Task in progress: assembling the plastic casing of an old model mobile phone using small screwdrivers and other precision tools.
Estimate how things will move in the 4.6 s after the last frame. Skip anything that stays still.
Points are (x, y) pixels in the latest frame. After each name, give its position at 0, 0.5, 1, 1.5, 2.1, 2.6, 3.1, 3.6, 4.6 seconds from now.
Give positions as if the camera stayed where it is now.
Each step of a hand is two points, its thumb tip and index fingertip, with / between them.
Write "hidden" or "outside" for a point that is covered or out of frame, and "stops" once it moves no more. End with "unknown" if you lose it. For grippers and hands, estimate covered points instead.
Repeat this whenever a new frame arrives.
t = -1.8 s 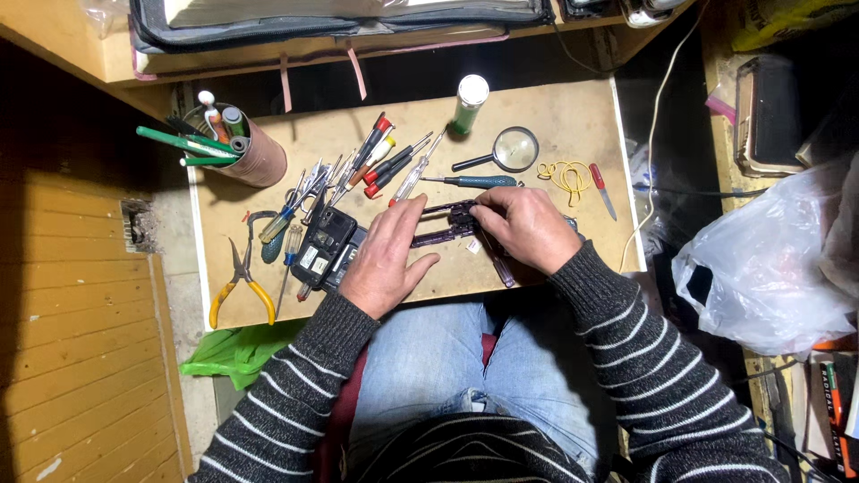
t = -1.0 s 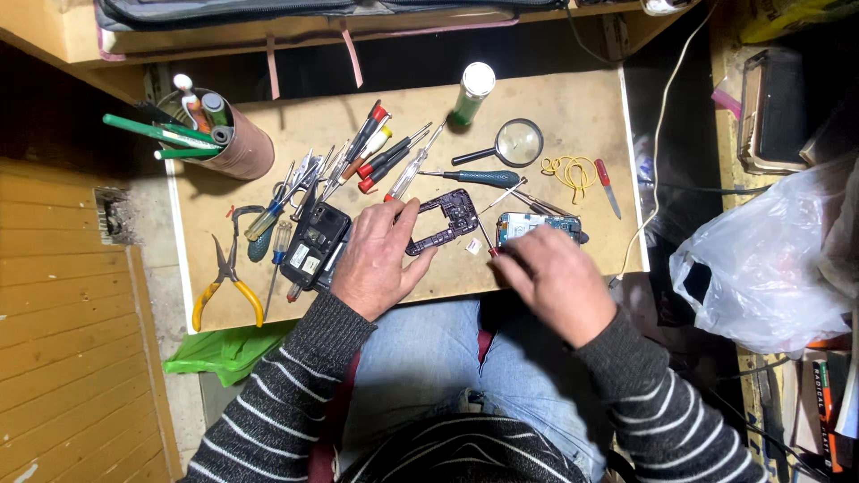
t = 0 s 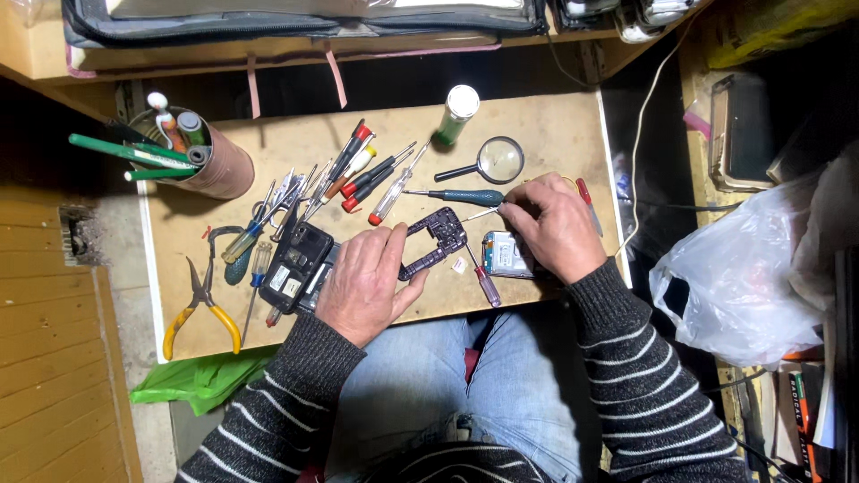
dark purple phone casing frame: (431, 243) (430, 242) (431, 241) (431, 240) (429, 240) (429, 241) (430, 244) (436, 242) (393, 225)
thin silver metal tool: (487, 212) (511, 257) (502, 254) (490, 253) (486, 251) (486, 250) (484, 250) (492, 246) (502, 213)
left hand: (425, 270)/(405, 225) (427, 268)/(406, 225) (428, 268)/(406, 226) (429, 270)/(405, 228) (429, 271)/(405, 228) (429, 271)/(405, 229) (434, 275)/(409, 232) (438, 272)/(409, 228) (400, 260)/(362, 213)
right hand: (507, 210)/(508, 200) (528, 238)/(514, 228) (517, 252)/(507, 244) (494, 258)/(490, 250) (494, 252)/(486, 247) (495, 252)/(486, 247) (489, 250)/(479, 243) (504, 248)/(496, 243) (511, 220)/(499, 213)

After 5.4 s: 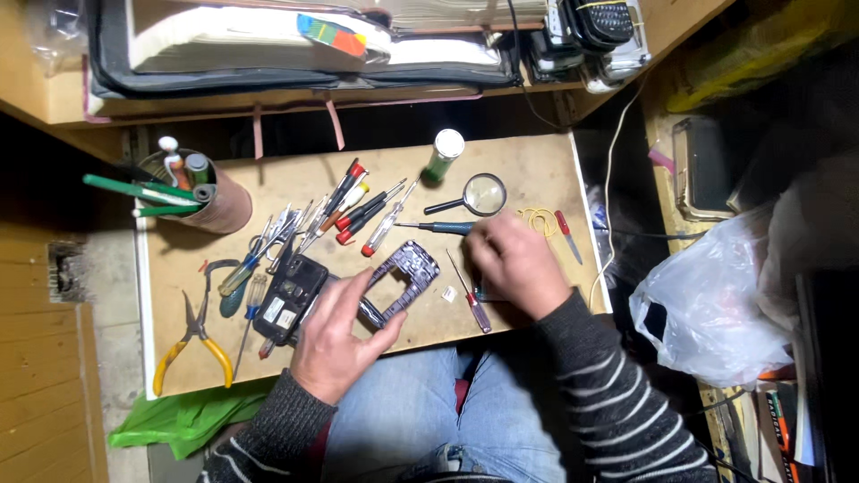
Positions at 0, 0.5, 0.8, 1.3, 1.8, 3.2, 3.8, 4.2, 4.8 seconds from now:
dark purple phone casing frame: (397, 283) (426, 294) (425, 294) (425, 296) (421, 299) (424, 296) (423, 288) stops
thin silver metal tool: (498, 212) (505, 196) (511, 194) hidden hidden (527, 212) (484, 275) (470, 271) (468, 270)
left hand: (401, 317)/(372, 272) (423, 319)/(401, 279) (424, 318)/(401, 280) (425, 319)/(404, 277) (423, 323)/(404, 278) (421, 327)/(400, 281) (420, 316)/(401, 272) stops
right hand: (474, 242)/(473, 236) (493, 199)/(496, 195) (502, 194)/(497, 187) (439, 248)/(432, 241) (413, 244)/(416, 244) (523, 208)/(508, 208) (476, 272)/(466, 267) (459, 266)/(452, 257) (458, 265)/(448, 258)

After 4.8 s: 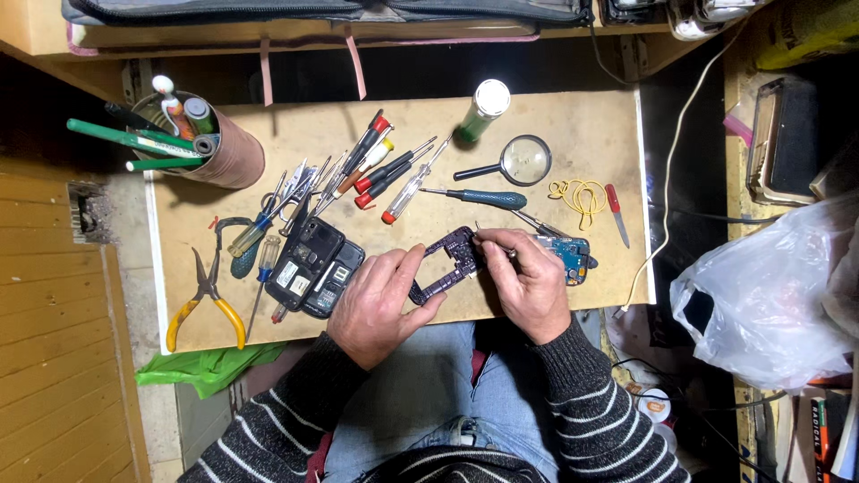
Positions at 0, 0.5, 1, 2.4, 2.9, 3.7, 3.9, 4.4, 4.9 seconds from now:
dark purple phone casing frame: (444, 264) (443, 264) (442, 265) (424, 237) (437, 258) stops
thin silver metal tool: (501, 248) (498, 247) (500, 246) (519, 240) (498, 250) (490, 242) stops
left hand: (442, 291)/(424, 246) (442, 292)/(423, 246) (443, 290)/(422, 245) (407, 263)/(418, 251) (439, 290)/(415, 238) stops
right hand: (489, 242)/(479, 233) (485, 238)/(476, 232) (490, 238)/(481, 232) (522, 240)/(513, 233) (485, 244)/(479, 236) (476, 233)/(468, 227) (476, 233)/(467, 226) (470, 232)/(463, 226) (469, 236)/(461, 230)

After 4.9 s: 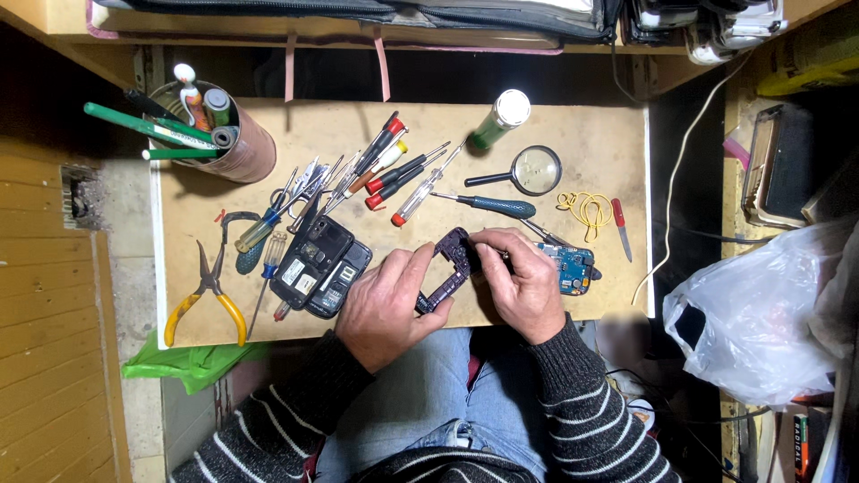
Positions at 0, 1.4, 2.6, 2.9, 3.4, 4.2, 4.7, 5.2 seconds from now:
thin silver metal tool: (499, 252) hidden hidden hidden hidden hidden (494, 225) (511, 248)
left hand: (452, 297)/(433, 245) (452, 292)/(435, 235) (463, 283)/(444, 230) (461, 283)/(444, 229) (463, 285)/(444, 231) (461, 283)/(447, 230) (464, 289)/(448, 232) (418, 238)/(460, 265)
right hand: (481, 244)/(473, 237) (479, 239)/(467, 233) (481, 237)/(472, 232) (481, 237)/(472, 232) (481, 236)/(472, 232) (474, 233)/(467, 232) (477, 225)/(470, 220) (511, 250)/(506, 240)

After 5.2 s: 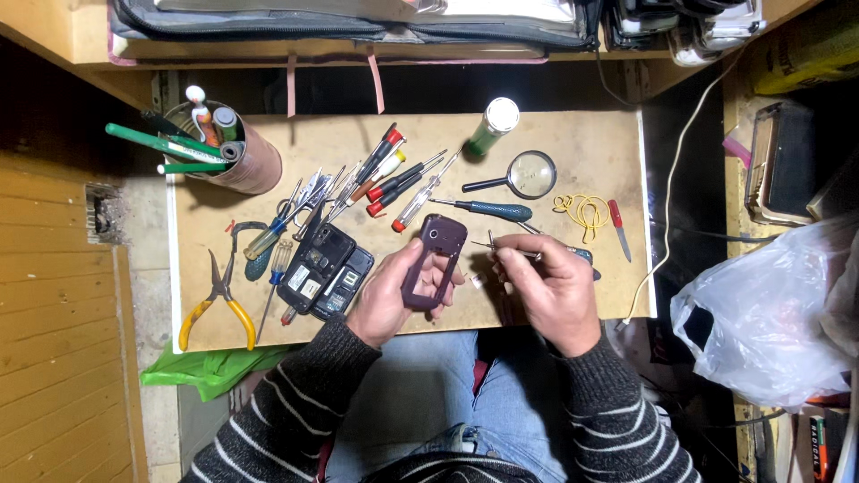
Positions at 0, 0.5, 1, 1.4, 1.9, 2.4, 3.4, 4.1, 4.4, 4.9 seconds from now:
dark purple phone casing frame: (434, 262) (428, 257) (429, 260) (432, 262) (437, 265) (437, 267) (454, 273) stops
left hand: (415, 242)/(457, 267) (406, 236)/(459, 248) (408, 239)/(459, 252) (413, 246)/(456, 264) (417, 254)/(448, 277) (421, 253)/(453, 274) (468, 290)/(467, 241) stops
right hand: (505, 251)/(500, 241) (495, 244)/(492, 237) (494, 238)/(491, 230) (491, 241)/(487, 233) (486, 249)/(495, 250) (493, 254)/(494, 248) (493, 249)/(494, 247) (495, 253)/(496, 248) (491, 252)/(489, 249) (489, 250)/(486, 247)

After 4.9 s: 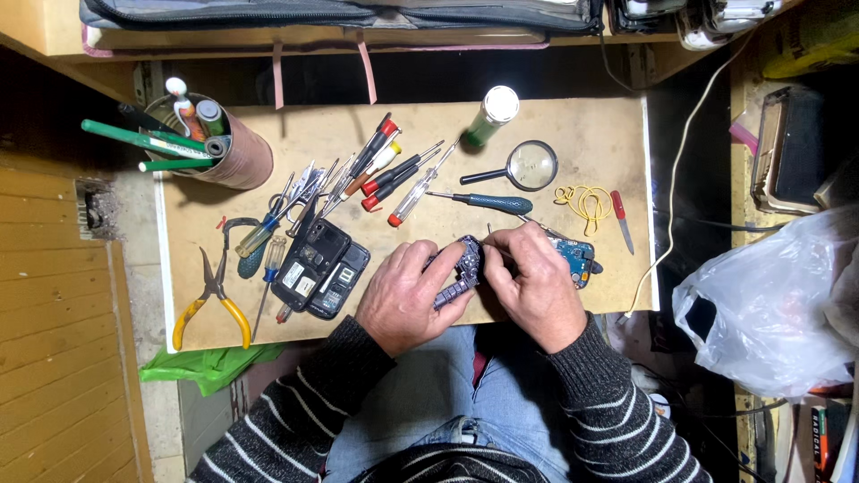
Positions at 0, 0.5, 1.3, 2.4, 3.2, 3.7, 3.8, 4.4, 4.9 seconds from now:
dark purple phone casing frame: (454, 272) (455, 273) (453, 275) (453, 270) (424, 248) (439, 255) (440, 255) (442, 256) (437, 247)
thin silver metal tool: (502, 251) (498, 249) (495, 251) hidden (472, 248) (563, 174) (561, 169) (554, 163) hidden
left hand: (470, 291)/(465, 244) (470, 291)/(466, 246) (471, 291)/(465, 247) (468, 289)/(463, 241) (439, 266)/(428, 223) (454, 274)/(441, 224) (452, 275)/(440, 226) (455, 277)/(441, 228) (446, 268)/(438, 223)
right hand: (489, 247)/(486, 244) (487, 250)/(485, 247) (486, 252)/(481, 249) (514, 236)/(513, 227) (474, 254)/(473, 241) (553, 175)/(551, 168) (552, 173)/(552, 167) (547, 165)/(543, 157) (582, 214)/(566, 220)

